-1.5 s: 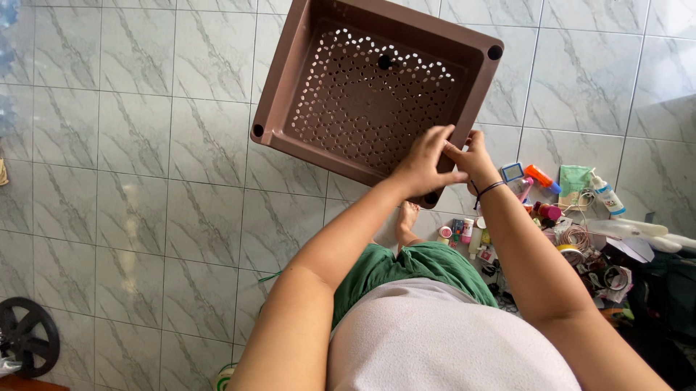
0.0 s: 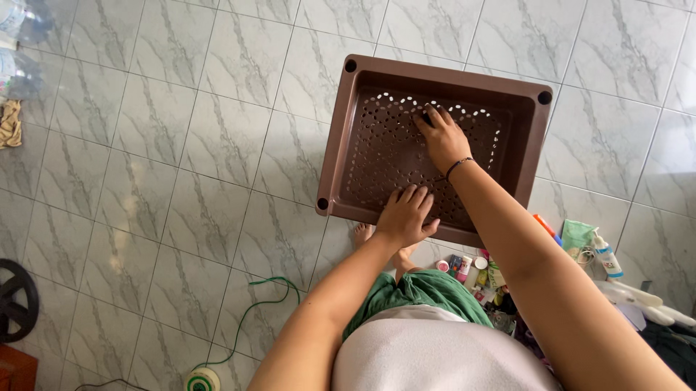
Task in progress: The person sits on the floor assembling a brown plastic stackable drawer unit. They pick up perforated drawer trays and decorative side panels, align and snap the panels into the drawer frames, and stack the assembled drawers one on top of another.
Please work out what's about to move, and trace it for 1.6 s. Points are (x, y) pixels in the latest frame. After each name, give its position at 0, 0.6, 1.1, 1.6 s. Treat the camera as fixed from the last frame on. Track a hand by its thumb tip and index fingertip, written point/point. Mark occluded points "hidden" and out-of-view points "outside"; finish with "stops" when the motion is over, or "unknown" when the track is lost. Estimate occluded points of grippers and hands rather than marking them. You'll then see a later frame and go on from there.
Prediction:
brown plastic stackable drawer unit: (431, 152) (425, 111) (416, 108) (413, 104)
small black plastic cap: (427, 117) (488, 135) (496, 197) (492, 192)
left hand: (436, 222)/(432, 193) (425, 179)/(419, 159) (453, 194)/(463, 170) (448, 190)/(456, 169)
right hand: (433, 134)/(416, 116) (477, 141)/(487, 129) (499, 195)/(502, 188) (494, 194)/(493, 180)

